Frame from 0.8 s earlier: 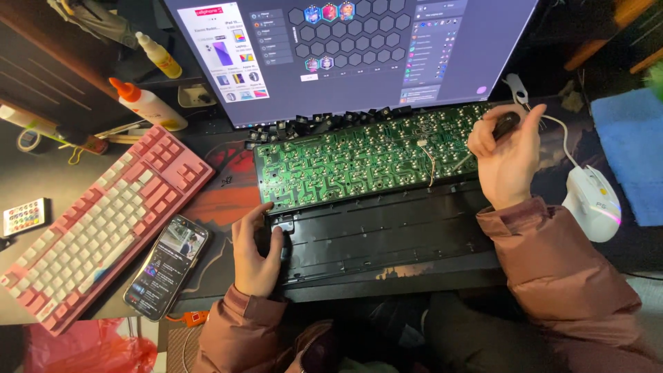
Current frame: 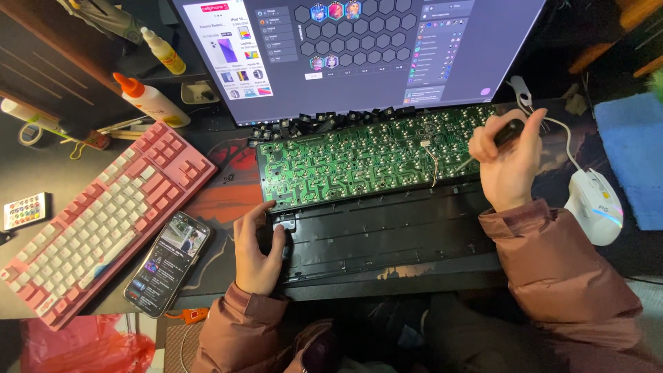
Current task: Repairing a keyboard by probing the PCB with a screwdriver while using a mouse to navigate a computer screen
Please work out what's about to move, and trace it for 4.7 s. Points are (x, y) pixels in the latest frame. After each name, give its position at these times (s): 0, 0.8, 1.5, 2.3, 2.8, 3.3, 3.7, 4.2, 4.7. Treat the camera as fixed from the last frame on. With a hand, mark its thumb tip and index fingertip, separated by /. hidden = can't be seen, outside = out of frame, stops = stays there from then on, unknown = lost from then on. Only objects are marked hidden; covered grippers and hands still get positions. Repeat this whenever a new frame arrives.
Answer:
black-handled screwdriver: (500, 138) (500, 138) (495, 139) (498, 136) (499, 138) (493, 137) (488, 137) (492, 133) (532, 129)
right hand: (539, 113)/(493, 138) (539, 114)/(492, 134) (535, 116)/(489, 136) (534, 112)/(495, 126) (539, 112)/(492, 142) (520, 114)/(487, 131) (512, 113)/(485, 128) (532, 112)/(488, 132) (568, 109)/(525, 134)

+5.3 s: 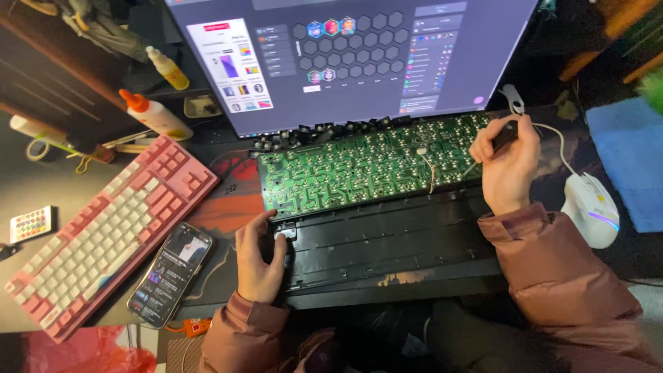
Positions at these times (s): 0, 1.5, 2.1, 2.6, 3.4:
black-handled screwdriver: (498, 142) (489, 143) stops
right hand: (523, 120)/(493, 138) (493, 122)/(496, 132) (494, 122)/(487, 128) (493, 123)/(488, 126) (497, 124)/(499, 132)

